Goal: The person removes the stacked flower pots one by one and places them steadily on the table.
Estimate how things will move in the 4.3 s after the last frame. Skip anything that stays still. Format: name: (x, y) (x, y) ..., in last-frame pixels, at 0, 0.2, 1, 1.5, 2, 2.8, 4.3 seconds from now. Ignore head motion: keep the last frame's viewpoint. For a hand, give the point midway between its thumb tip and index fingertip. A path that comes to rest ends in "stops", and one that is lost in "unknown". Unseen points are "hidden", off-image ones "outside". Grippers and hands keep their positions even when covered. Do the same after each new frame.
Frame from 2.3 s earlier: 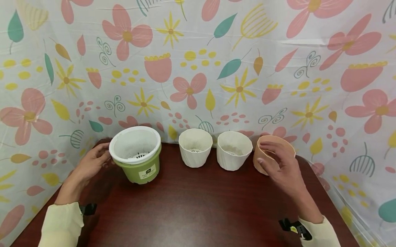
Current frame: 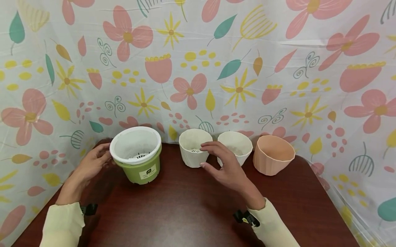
right hand: (206, 158) (203, 158) (187, 160) (176, 162) (168, 162) (161, 157) (155, 158)

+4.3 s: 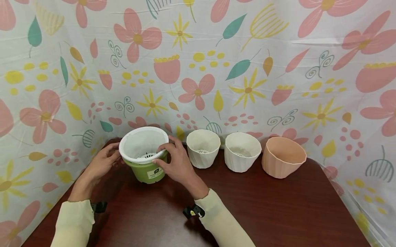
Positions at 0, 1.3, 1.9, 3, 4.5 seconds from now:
white plastic flower pot with perforated base: (144, 146) (144, 146) (144, 144) (143, 139) (146, 132)
right hand: (163, 158) (162, 157) (162, 156) (163, 150) (168, 146)

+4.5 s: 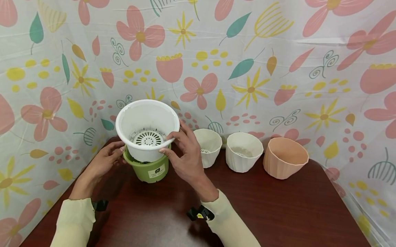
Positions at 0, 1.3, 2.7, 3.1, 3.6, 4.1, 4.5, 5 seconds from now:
white plastic flower pot with perforated base: (147, 131) (161, 137) (180, 150) (184, 154) (191, 161) (195, 171) (195, 178) (192, 183)
right hand: (170, 145) (187, 152) (206, 166) (210, 170) (217, 177) (220, 186) (220, 192) (217, 197)

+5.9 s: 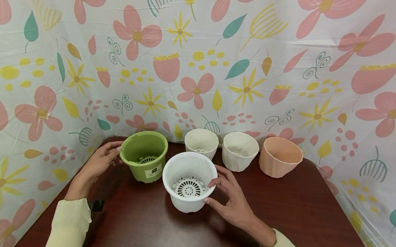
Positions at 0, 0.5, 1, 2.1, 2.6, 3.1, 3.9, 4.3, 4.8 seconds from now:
right hand: (213, 193) (212, 193) (212, 192) (221, 181) (221, 176) (219, 171) (208, 153) (198, 146) (188, 144)

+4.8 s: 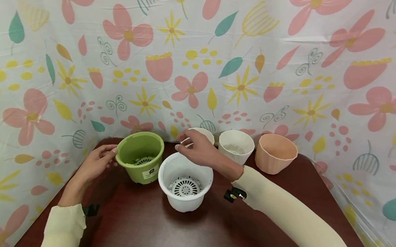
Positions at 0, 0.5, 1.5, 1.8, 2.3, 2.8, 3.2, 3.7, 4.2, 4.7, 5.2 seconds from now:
green plastic flower pot with label: (140, 158) (140, 158) (140, 158) (141, 158) (141, 157) (140, 158) (140, 156) (138, 152) (137, 146) (133, 141) (133, 136)
left hand: (124, 147) (124, 148) (124, 148) (124, 147) (125, 147) (125, 147) (125, 146) (122, 143) (119, 136) (112, 130) (112, 124)
right hand: (183, 144) (176, 140) (169, 137) (166, 145) (164, 145) (165, 142) (165, 141) (163, 136) (164, 130) (162, 126) (165, 120)

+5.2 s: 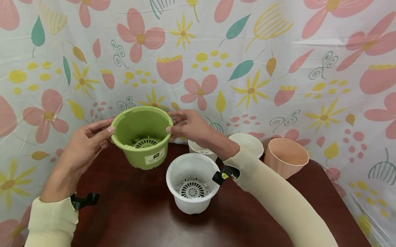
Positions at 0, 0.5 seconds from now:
right hand: (174, 122) (182, 118)

